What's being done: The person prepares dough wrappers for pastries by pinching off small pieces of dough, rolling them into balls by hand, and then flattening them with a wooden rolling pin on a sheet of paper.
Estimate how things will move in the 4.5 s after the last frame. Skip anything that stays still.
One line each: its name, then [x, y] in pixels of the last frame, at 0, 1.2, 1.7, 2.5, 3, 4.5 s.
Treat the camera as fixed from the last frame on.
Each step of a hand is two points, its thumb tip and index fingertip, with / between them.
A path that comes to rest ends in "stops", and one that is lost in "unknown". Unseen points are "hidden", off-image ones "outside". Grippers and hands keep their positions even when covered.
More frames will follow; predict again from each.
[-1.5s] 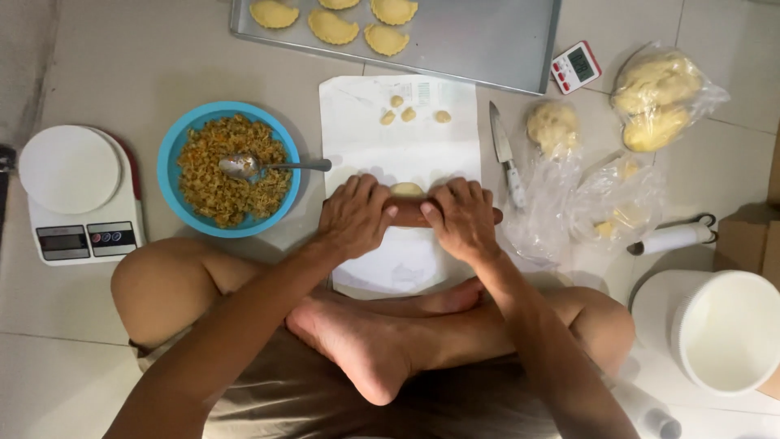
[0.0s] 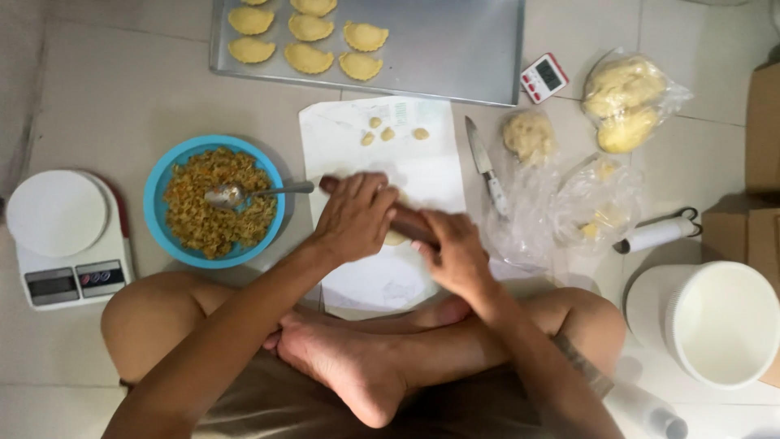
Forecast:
wooden rolling pin: [405, 221] [404, 184] [417, 173] [389, 213] [388, 197] [409, 194]
flattened dough wrapper: [396, 222] [380, 214] [383, 212] [382, 213] [387, 217] [392, 222]
left hand: [395, 213]/[394, 197] [361, 211]/[349, 200] [358, 251]/[339, 195] [372, 225]/[358, 193] [348, 175]/[341, 161] [385, 152]/[383, 143]
right hand: [412, 244]/[417, 211] [412, 217]/[419, 177] [434, 206]/[439, 164] [391, 225]/[391, 194] [379, 162]/[379, 132] [438, 169]/[441, 155]

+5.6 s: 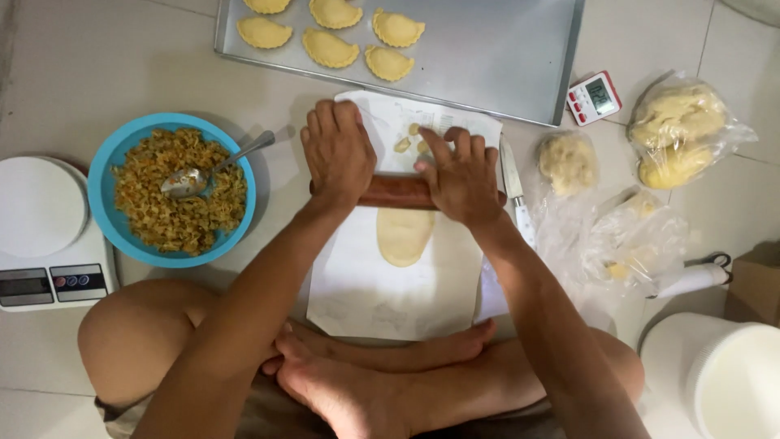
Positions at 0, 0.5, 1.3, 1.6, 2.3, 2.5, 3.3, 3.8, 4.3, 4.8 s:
wooden rolling pin: [407, 193] [427, 191] [444, 213] [441, 208] [436, 231] [431, 229] [390, 248] [400, 225] [407, 210] [405, 225]
flattened dough wrapper: [406, 224] [407, 225] [411, 229] [410, 225] [423, 227] [425, 229] [424, 217] [414, 208] [410, 222] [403, 219]
left hand: [353, 122]/[352, 122] [390, 148]/[389, 136] [479, 164]/[464, 147] [449, 130]/[440, 124] [451, 170]/[447, 157] [447, 182]/[446, 158] [366, 231]/[382, 193] [351, 196]/[355, 177] [370, 179]/[367, 159] [383, 226]/[375, 193]
right hand: [419, 164]/[425, 134] [435, 217]/[443, 177] [473, 205]/[482, 181] [455, 222]/[471, 219] [452, 217]/[461, 225] [456, 223]/[464, 204] [389, 283]/[387, 237] [418, 242]/[418, 208] [420, 163]/[439, 179] [412, 195]/[410, 173]

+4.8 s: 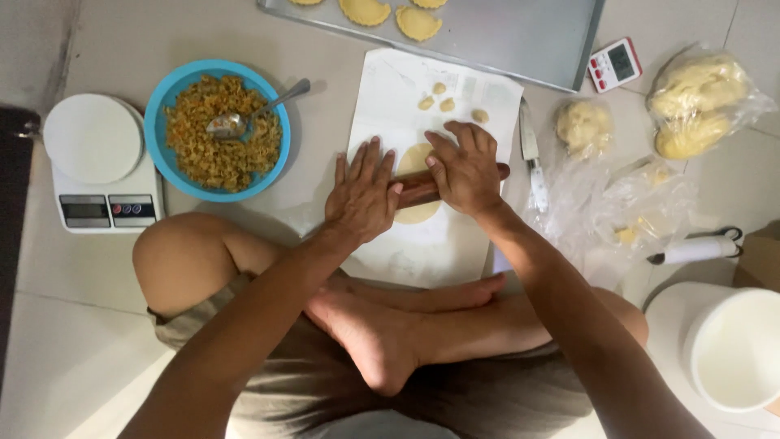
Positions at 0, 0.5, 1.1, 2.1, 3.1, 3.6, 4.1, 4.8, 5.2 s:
wooden rolling pin: [419, 188] [423, 214] [431, 228] [434, 201] [443, 203] [420, 230] [404, 217] [383, 226] [427, 186]
flattened dough wrapper: [418, 184] [417, 183] [417, 170] [422, 198] [418, 212] [425, 215] [425, 197] stops
left hand: [399, 185]/[392, 155] [418, 265]/[409, 210] [398, 259]/[395, 223] [416, 209]/[410, 172] [480, 165]/[489, 144] [413, 196]/[432, 164] [417, 164]/[429, 144] [369, 200]/[383, 164] [414, 138]/[425, 110]
right hand: [428, 158]/[427, 137] [435, 205]/[430, 173] [449, 239]/[443, 202] [456, 190]/[452, 164] [436, 236]/[467, 222] [377, 281]/[421, 227] [420, 218]/[430, 193] [386, 253]/[385, 211] [433, 214]/[440, 176]

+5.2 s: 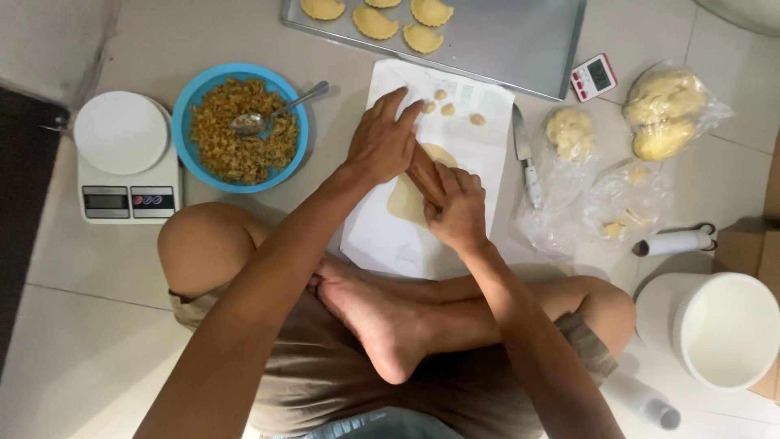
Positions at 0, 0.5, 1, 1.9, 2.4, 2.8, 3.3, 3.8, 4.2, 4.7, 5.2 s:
wooden rolling pin: [424, 174] [410, 201] [411, 203] [400, 225] [416, 208] [412, 233] [420, 195] [412, 212] [393, 223] [415, 199] [404, 218]
left hand: [412, 128]/[422, 104] [405, 165]/[413, 136] [384, 169]/[391, 144] [372, 233]/[381, 207] [404, 187]/[396, 165] [406, 243]/[402, 208] [436, 145]/[439, 121] [428, 178]/[436, 148] [383, 222]/[388, 186] [405, 192]/[399, 162] [384, 232]/[382, 189]
right hand: [429, 202]/[436, 165] [406, 222]/[417, 184] [419, 231]/[426, 193] [427, 255]/[424, 219] [440, 190]/[438, 184] [432, 243]/[429, 217] [427, 226]/[444, 197] [401, 245]/[427, 201] [390, 262]/[391, 225] [436, 225]/[441, 190] [417, 258]/[426, 212]

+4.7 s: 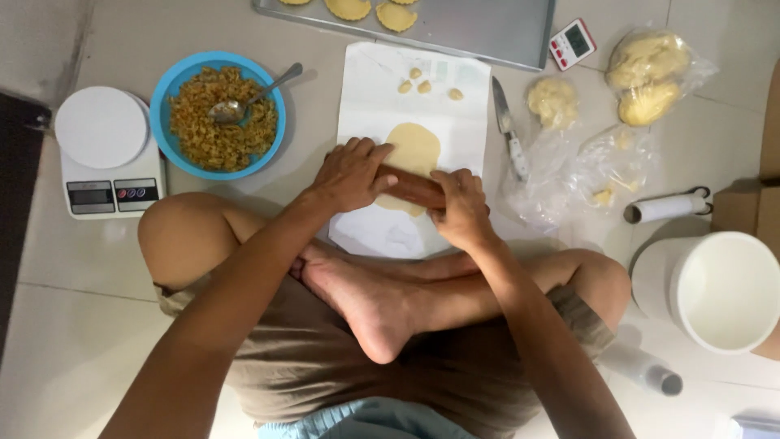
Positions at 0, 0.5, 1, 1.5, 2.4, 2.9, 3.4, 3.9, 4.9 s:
wooden rolling pin: [409, 187] [399, 204] [400, 165] [400, 150] [409, 132] [420, 104] [424, 180] [439, 172] [443, 139]
flattened dough wrapper: [408, 168] [407, 168] [404, 176] [405, 185] [413, 185] [414, 174] [412, 181] [407, 189] [407, 175]
left hand: [397, 179]/[391, 150] [379, 220]/[375, 178] [379, 132]/[367, 104] [355, 91]/[349, 80] [379, 110]/[372, 99] [370, 59]/[376, 39] [424, 161]/[428, 141] [455, 116]/[458, 101] [404, 83]/[415, 67]
right hand: [433, 213]/[435, 177] [414, 245]/[420, 199] [417, 143]/[424, 111] [433, 93]/[435, 82] [423, 112]/[429, 118] [437, 133]/[436, 97] [428, 199]/[440, 174] [462, 163]/[481, 141] [438, 174]/[454, 146]

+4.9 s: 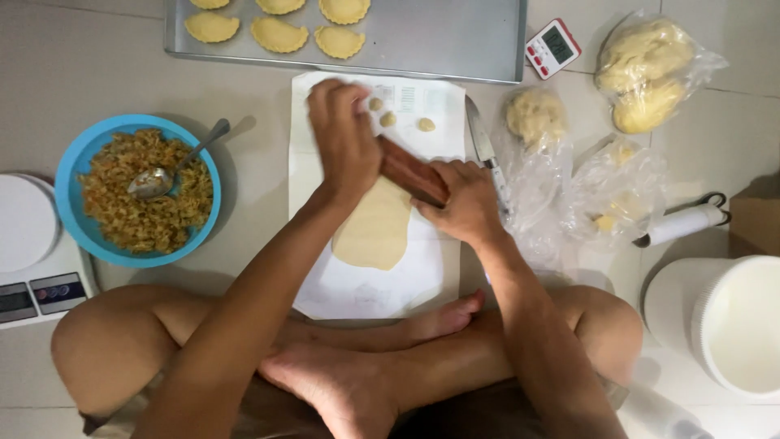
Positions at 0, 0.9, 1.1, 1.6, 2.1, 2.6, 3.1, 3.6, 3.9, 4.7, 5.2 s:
wooden rolling pin: [409, 172] [470, 171] stops
left hand: [357, 113]/[366, 95] [329, 203]/[324, 169] [331, 203]/[325, 168] [363, 231]/[340, 175] [369, 256]/[339, 180] [372, 270]/[337, 181] [372, 270]/[336, 182] [375, 266]/[337, 183] [375, 257]/[337, 184] [373, 258]/[335, 182] [359, 270]/[336, 183]
right hand: [412, 202]/[427, 168] [440, 218]/[446, 211] [423, 252]/[422, 217] [404, 258]/[418, 222] [381, 263]/[413, 222] [406, 249]/[430, 224] [412, 255]/[428, 221] [390, 270]/[420, 228] [384, 268]/[417, 229] [400, 251]/[420, 227] [394, 249]/[403, 222]

